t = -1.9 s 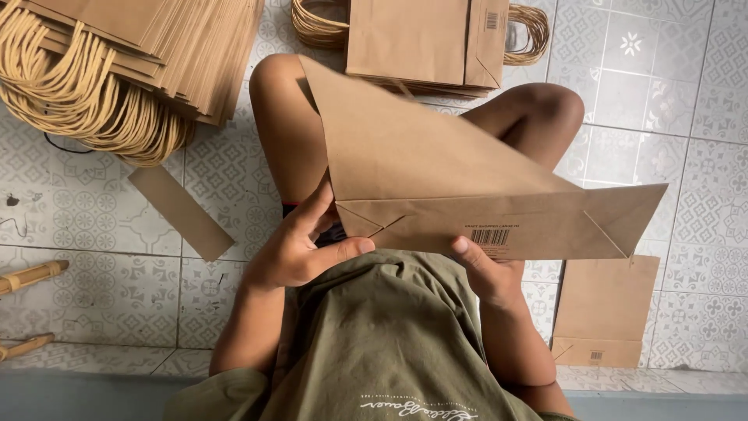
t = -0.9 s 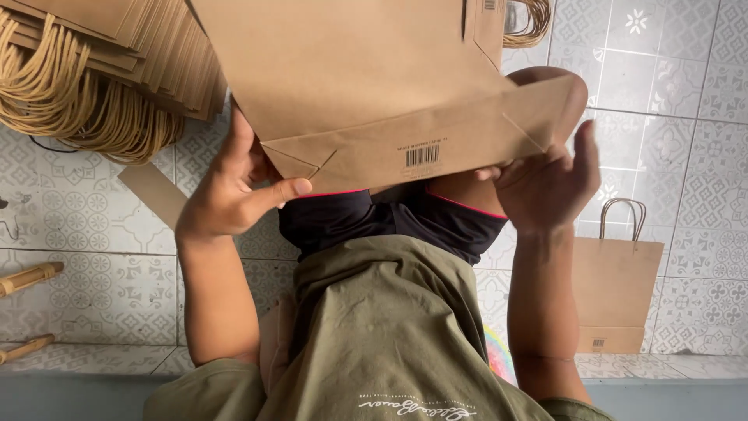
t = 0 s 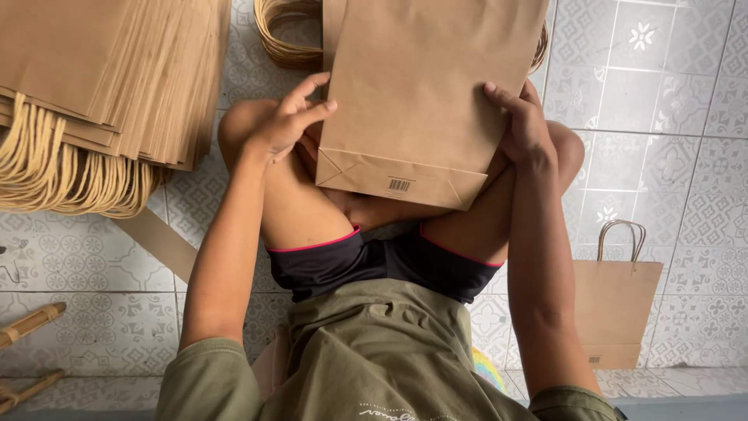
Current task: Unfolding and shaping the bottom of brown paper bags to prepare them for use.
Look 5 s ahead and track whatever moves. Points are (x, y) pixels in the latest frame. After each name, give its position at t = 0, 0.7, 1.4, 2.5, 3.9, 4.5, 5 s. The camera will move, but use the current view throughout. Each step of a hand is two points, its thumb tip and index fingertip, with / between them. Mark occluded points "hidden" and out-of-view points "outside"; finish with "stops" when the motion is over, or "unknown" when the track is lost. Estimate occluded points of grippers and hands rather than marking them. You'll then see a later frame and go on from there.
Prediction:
brown paper bag: (423, 88) (402, 94) (401, 105) (374, 139) (308, 121) (362, 120) (404, 41)
left hand: (331, 109)/(339, 77) (347, 113)/(337, 88) (320, 80)/(332, 89) (311, 163)/(319, 179) (242, 178)/(237, 97) (202, 110)/(201, 85) (273, 42)/outside
right hand: (493, 90)/(489, 72) (459, 97)/(471, 75) (478, 92)/(469, 100) (369, 226)/(373, 159) (351, 279)/(340, 212) (448, 127)/(478, 91) (473, 64)/(502, 21)

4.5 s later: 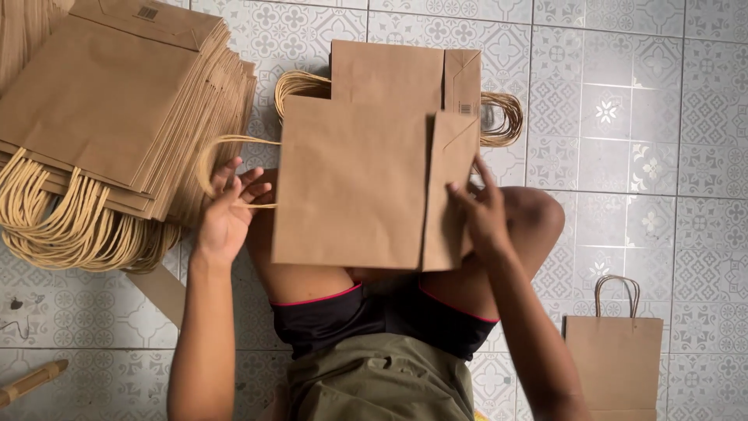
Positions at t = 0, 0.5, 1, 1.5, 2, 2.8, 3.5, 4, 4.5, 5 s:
brown paper bag: (374, 185) (410, 115) (412, 115) (406, 118) (400, 106) (400, 106) (400, 102) (396, 104) stops
small stack of brown paper bags: (404, 82) (404, 82) (404, 82) (404, 82) (404, 82) (404, 82) (423, 100) stops
left hand: (236, 179)/(236, 159) (297, 118)/(279, 81) (292, 111)/(275, 86) (279, 116)/(278, 97) (376, 137)/(383, 122) (452, 173)/(456, 143) (446, 163)/(455, 140) (446, 170)/(454, 142) (448, 173)/(455, 142) (437, 175)/(452, 143)
right hand: (452, 188)/(477, 155) (472, 132)/(495, 96) (467, 139)/(492, 104) (462, 136)/(485, 117) (479, 160)/(478, 152) (472, 144)/(470, 145) (475, 136)/(474, 140) (475, 140)/(475, 142) (473, 134)/(471, 134) (473, 137)/(472, 140)

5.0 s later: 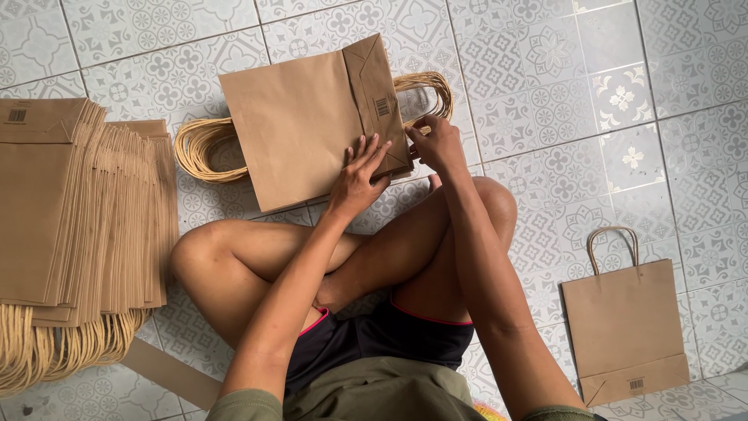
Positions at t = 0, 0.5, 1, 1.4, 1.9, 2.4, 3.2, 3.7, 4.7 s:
left hand: (387, 178)/(391, 142) (392, 177)/(393, 143) (392, 176)/(392, 146) (392, 176)/(393, 144) (392, 177)/(390, 143) (386, 176)/(388, 136) (385, 172)/(384, 133) (386, 172)/(382, 136) (370, 155)/(361, 121)
right hand: (410, 130)/(414, 131) (407, 125)/(412, 128) (402, 121)/(412, 127) (402, 124)/(412, 129) (402, 119)/(410, 127) (407, 124)/(412, 131) (410, 120)/(408, 130) (403, 117)/(403, 123) (399, 148)/(399, 139)

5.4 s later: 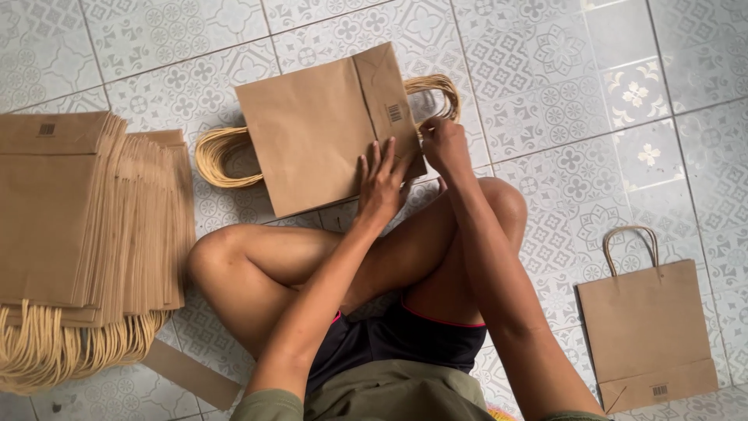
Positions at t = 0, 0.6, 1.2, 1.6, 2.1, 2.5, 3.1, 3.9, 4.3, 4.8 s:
brown paper bag: (331, 129) (346, 134) (345, 129) (344, 131) (337, 133) (313, 142) stops
brown paper bag: (47, 208) (47, 208) (47, 208) (47, 208) (47, 208) (47, 208) (69, 210) (71, 180) (219, 187) (317, 195)
small stack of brown paper bags: (331, 133) (347, 137) (347, 133) (345, 135) (340, 137) (317, 147) stops
left hand: (403, 183)/(411, 155) (267, 144)/(264, 156) (266, 116)/(274, 152) (267, 113)/(277, 153) (255, 125)/(260, 142) (81, 321)/(73, 313) (27, 354)/(17, 357) (66, 319)/(48, 325) (126, 322)/(126, 320) (193, 307)/(148, 281)
right hand: (423, 132)/(420, 130) (397, 102)/(422, 108) (400, 88)/(418, 117) (400, 91)/(420, 117) (394, 96)/(418, 116) (350, 87)/(362, 74) (124, 117)/(136, 93) (172, 138)/(166, 112) (354, 201)/(363, 176) (414, 228)/(418, 194)

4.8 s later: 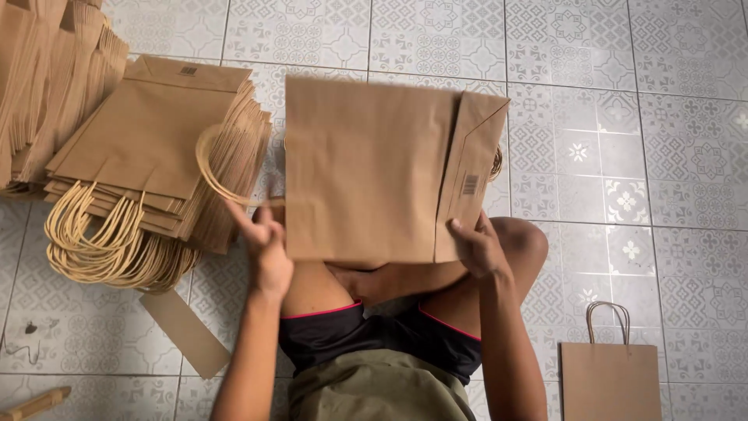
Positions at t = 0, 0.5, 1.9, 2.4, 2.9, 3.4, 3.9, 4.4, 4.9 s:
brown paper bag: (388, 171) (413, 164) (388, 186) (361, 204) (397, 237) (389, 302) (399, 303) (421, 326) (396, 316)
left hand: (274, 223)/(226, 199) (327, 216)/(300, 172) (287, 209)/(284, 232) (382, 321)/(357, 269) (337, 352)/(328, 299) (329, 374)/(326, 327) (342, 376)/(334, 317) (357, 399)/(354, 410) (371, 414)/(388, 411)
right hand: (453, 225)/(459, 200) (461, 224)/(474, 198) (452, 238)/(470, 215) (402, 314)/(423, 288) (514, 328)/(514, 317) (548, 343)/(534, 345) (551, 360)/(540, 357) (594, 382)/(563, 360) (527, 391)/(529, 363)

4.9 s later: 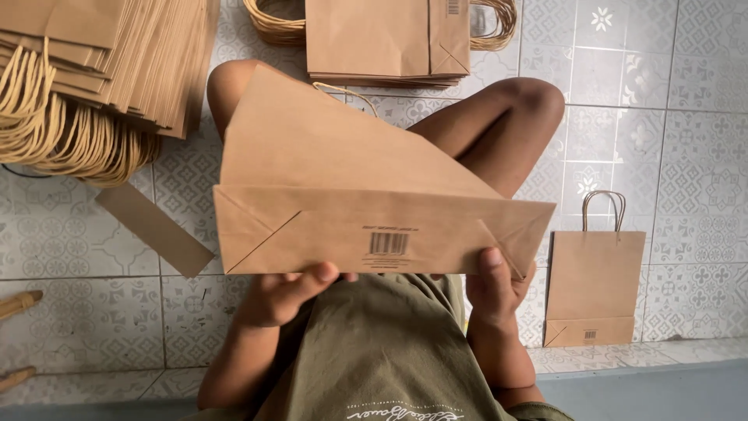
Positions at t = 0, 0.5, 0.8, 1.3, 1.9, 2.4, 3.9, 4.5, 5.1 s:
brown paper bag: (362, 187) (356, 189) (323, 179) (331, 182) (330, 177) (323, 174) (333, 181) (330, 178) (390, 183)
left hand: (334, 271)/(352, 266) (329, 257)/(295, 173) (281, 233)/(301, 194) (295, 235)/(319, 201) (292, 232)/(309, 190) (287, 231)/(301, 184) (297, 236)/(313, 195) (296, 235)/(312, 192) (378, 249)/(383, 196)
right hand: (496, 256)/(501, 230) (515, 277)/(479, 266) (518, 283)/(470, 268) (512, 265)/(459, 264) (510, 260)/(469, 265) (506, 249)/(484, 248) (519, 251)/(492, 251) (497, 252)/(491, 252) (457, 256)/(471, 218)

